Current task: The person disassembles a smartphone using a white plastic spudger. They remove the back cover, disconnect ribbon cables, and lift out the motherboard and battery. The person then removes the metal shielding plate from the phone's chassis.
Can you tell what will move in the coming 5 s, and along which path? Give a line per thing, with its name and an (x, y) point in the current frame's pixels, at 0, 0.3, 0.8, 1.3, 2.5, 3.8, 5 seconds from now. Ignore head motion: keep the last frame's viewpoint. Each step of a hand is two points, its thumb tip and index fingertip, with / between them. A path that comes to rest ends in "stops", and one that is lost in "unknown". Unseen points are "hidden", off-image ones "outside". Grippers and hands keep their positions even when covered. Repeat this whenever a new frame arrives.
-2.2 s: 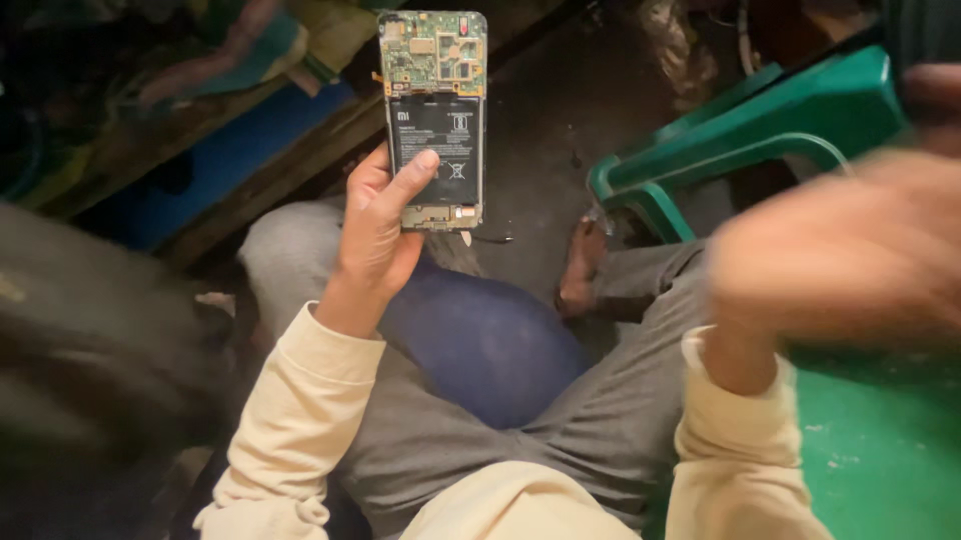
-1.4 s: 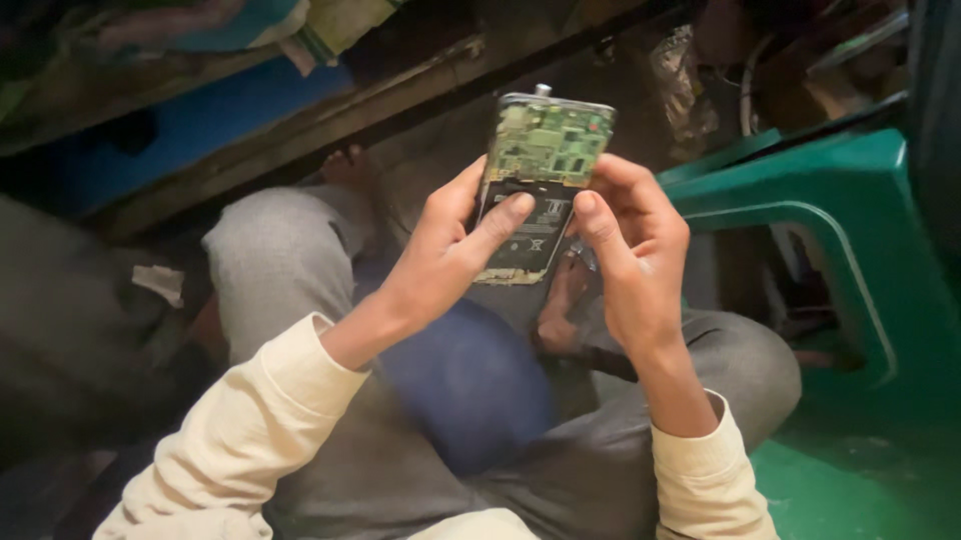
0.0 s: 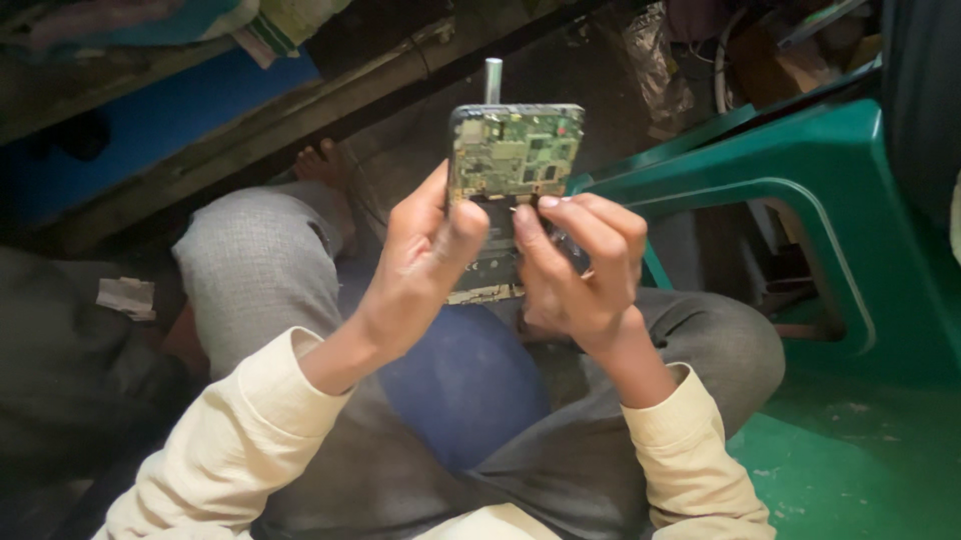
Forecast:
smartphone chassis: (508, 202) (502, 198) (507, 215) (496, 201) (475, 216) (472, 200) (450, 186)
black phone battery: (495, 247) (492, 243) (500, 260) (496, 245) (468, 264) (465, 242) (449, 226)
green motherboard: (515, 152) (508, 146) (514, 164) (494, 143) (482, 171) (476, 152) (440, 102)
white spudger tool: (493, 84) (494, 77) (497, 83) (471, 66) (493, 89) (492, 68) (701, 291)
left hand: (489, 215)/(521, 164) (492, 195)/(509, 174) (500, 215)/(515, 171) (485, 196)/(501, 156) (408, 172)/(513, 165) (388, 153)/(506, 149) (364, 68)/(485, 85)
right hand: (529, 223)/(516, 212) (508, 235)/(513, 232) (537, 229)/(541, 218) (530, 219)/(560, 193) (496, 232)/(524, 201) (541, 185)/(538, 170) (737, 331)/(795, 288)

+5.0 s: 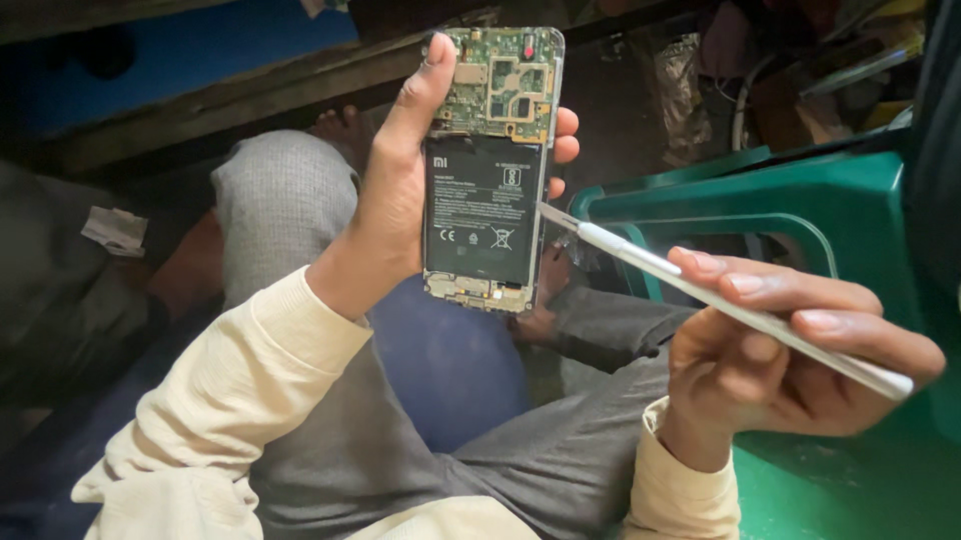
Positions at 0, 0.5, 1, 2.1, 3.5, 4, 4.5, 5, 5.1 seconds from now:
smartphone chassis: (491, 168) (483, 149) (489, 159) (495, 148) (501, 174) (515, 182) (469, 157) (487, 153) (485, 154)
black phone battery: (483, 207) (487, 196) (492, 207) (509, 196) (503, 213) (515, 231) (485, 203) (507, 199) (508, 198)
green motherboard: (497, 84) (490, 82) (498, 86) (498, 106) (514, 100) (522, 124) (464, 85) (479, 94) (479, 94)
white spudger tool: (724, 301) (675, 286) (674, 191) (640, 180) (649, 194) (622, 200) (680, 172) (575, 236) (581, 236)
left hand: (435, 37)/(540, 77) (429, 57)/(527, 62) (428, 53)/(527, 73) (497, 128)/(539, 94) (467, 94)/(553, 54) (532, 166)/(557, 61) (487, 136)/(519, 67) (501, 129)/(502, 25) (501, 127)/(506, 23)
right hand: (755, 342)/(812, 310) (670, 325)/(742, 301) (718, 177)/(727, 174) (671, 171)/(661, 165) (683, 169)/(656, 179) (641, 169)/(625, 182) (625, 195)/(606, 193) (509, 217)/(535, 214) (518, 218)/(540, 215)

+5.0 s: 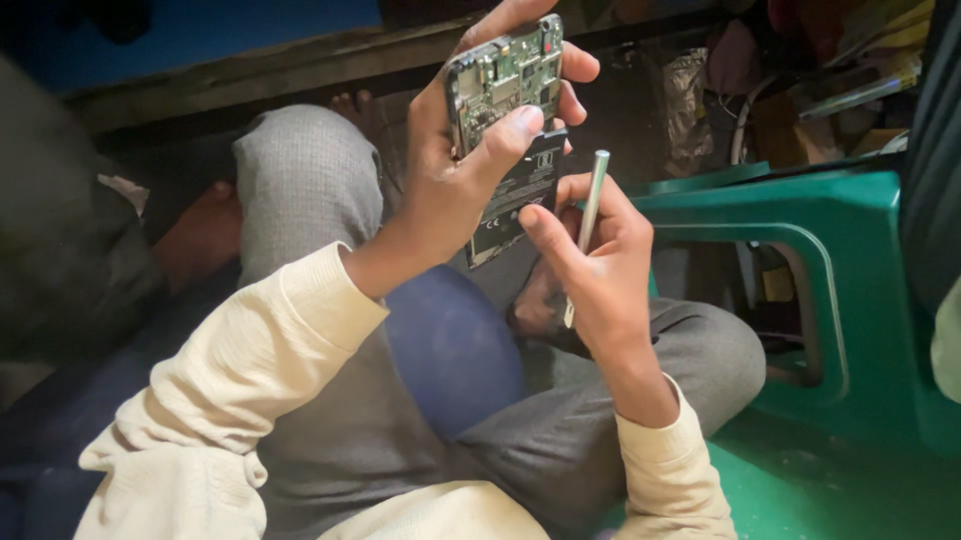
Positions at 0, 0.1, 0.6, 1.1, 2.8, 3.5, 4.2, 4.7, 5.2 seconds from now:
smartphone chassis: (510, 143) (508, 143) (505, 126) (471, 103) (460, 77) (486, 112) (510, 101) (589, 73) (584, 59)
black phone battery: (520, 192) (521, 191) (528, 188) (470, 269) hidden hidden hidden hidden hidden
green motherboard: (508, 83) (507, 82) (504, 53) (467, 32) outside (485, 19) (511, 10) outside outside
white spudger tool: (586, 233) (591, 232) (606, 223) (515, 402) hidden (634, 118) (577, 196) (634, 203) (677, 186)
left hand: (527, 119)/(535, 15) (527, 117)/(539, 14) (521, 87)/outside (447, 31)/(519, 12) outside outside outside (579, 116)/(599, 62) (577, 96)/(589, 49)
right hand: (522, 210)/(547, 209) (531, 211)/(552, 210) (541, 219)/(568, 222) (482, 308)/(500, 308) unknown

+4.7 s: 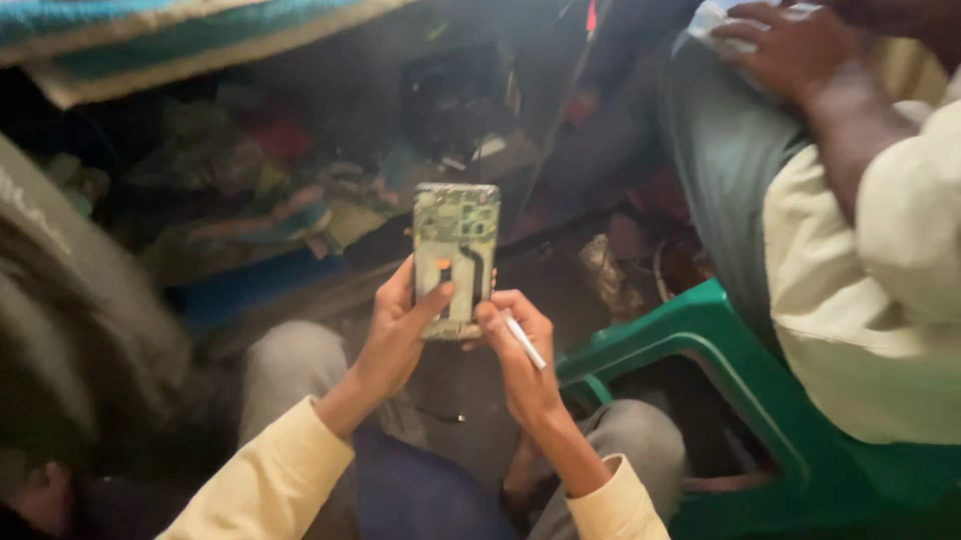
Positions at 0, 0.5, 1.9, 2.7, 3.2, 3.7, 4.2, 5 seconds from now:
smartphone chassis: (453, 262) (444, 255) (442, 297) (448, 304) (445, 298) (464, 305) (463, 295) (453, 287)
green motherboard: (456, 218) (445, 213) (436, 255) (444, 253) (443, 250) (472, 260) (492, 268) (551, 248)
white spudger tool: (521, 339) (534, 316) (516, 325) (523, 318) (538, 337) (561, 282) (549, 268) (606, 274)
left hand: (451, 288)/(457, 255) (444, 276)/(448, 249) (438, 301)/(442, 265) (442, 309)/(448, 271) (441, 307)/(444, 264) (460, 326)/(456, 264) (461, 320)/(451, 258) (451, 311)/(446, 255)
right hand: (485, 307)/(474, 309) (522, 310)/(524, 282) (488, 310)/(492, 293) (497, 304)/(502, 291) (513, 315)/(517, 309) (528, 288)/(527, 288) (528, 288)/(526, 296) (569, 280)/(573, 281)

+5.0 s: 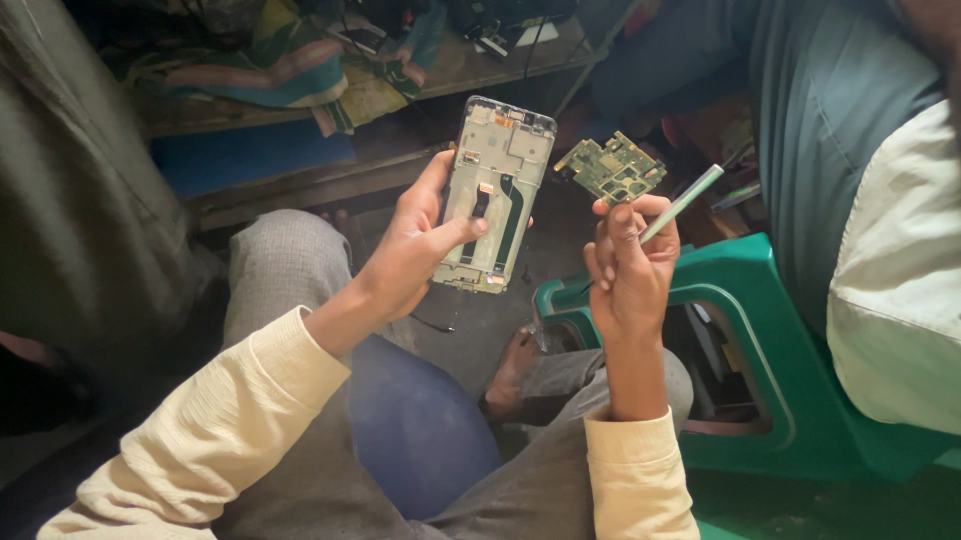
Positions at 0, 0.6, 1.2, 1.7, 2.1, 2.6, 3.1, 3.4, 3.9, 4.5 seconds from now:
green motherboard: (613, 168) (583, 197) (585, 194) (583, 191) (509, 206) (512, 202) (512, 201) (513, 201) (547, 198) (580, 177)
white spudger tool: (671, 210) (617, 304) (648, 278) (647, 289) (518, 335) (530, 327) (543, 317) (533, 301) (566, 298) (653, 207)
left hand: (487, 224)/(489, 154) (487, 225)/(497, 156) (488, 209)/(497, 160) (494, 212)/(498, 162) (475, 185)/(496, 160) (484, 191)/(491, 150) (483, 192)/(484, 155) (486, 193)/(483, 161) stops
right hand: (626, 210)/(629, 211) (603, 233)/(613, 237) (611, 226)/(626, 234) (602, 226)/(614, 240) (531, 260)/(524, 255) (530, 255)/(530, 250) (518, 251)/(531, 245) (522, 251)/(527, 240) (563, 235)/(577, 234) (602, 215)/(606, 216)

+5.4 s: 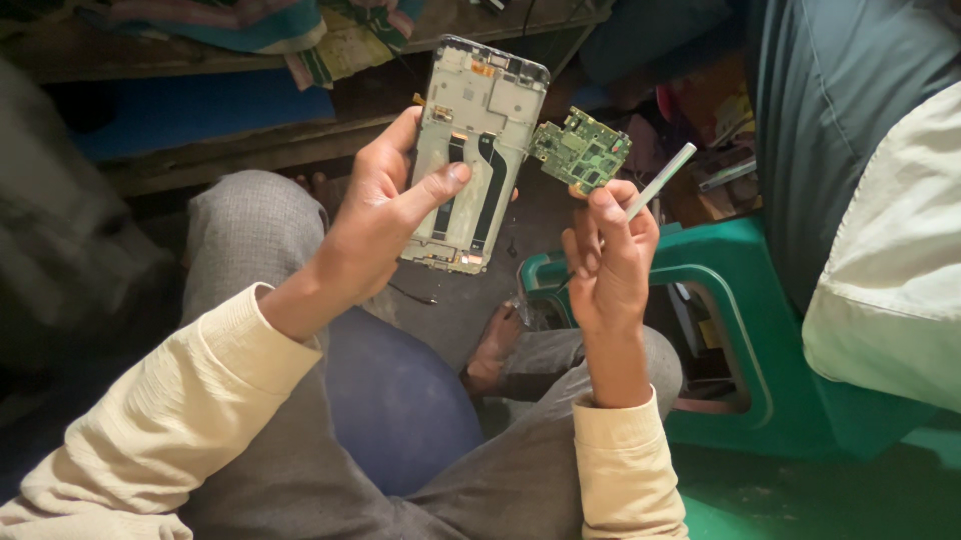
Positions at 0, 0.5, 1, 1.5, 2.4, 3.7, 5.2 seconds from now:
smartphone chassis: (473, 154) (471, 154) (468, 156) (467, 156) (473, 158) (454, 149) (480, 161)
white spudger tool: (652, 187) (656, 193) (648, 195) (645, 195) (635, 191) outside (625, 275)
left hand: (466, 170)/(476, 127) (465, 171)/(474, 126) (460, 173)/(469, 123) (463, 173)/(469, 127) (467, 170)/(473, 126) (459, 136)/(471, 94) (472, 174)/(489, 105)
right hand: (603, 195)/(602, 200) (607, 198)/(603, 202) (593, 200)/(602, 198) (589, 198)/(600, 195) (580, 202)/(592, 194) outside (607, 277)/(595, 255)

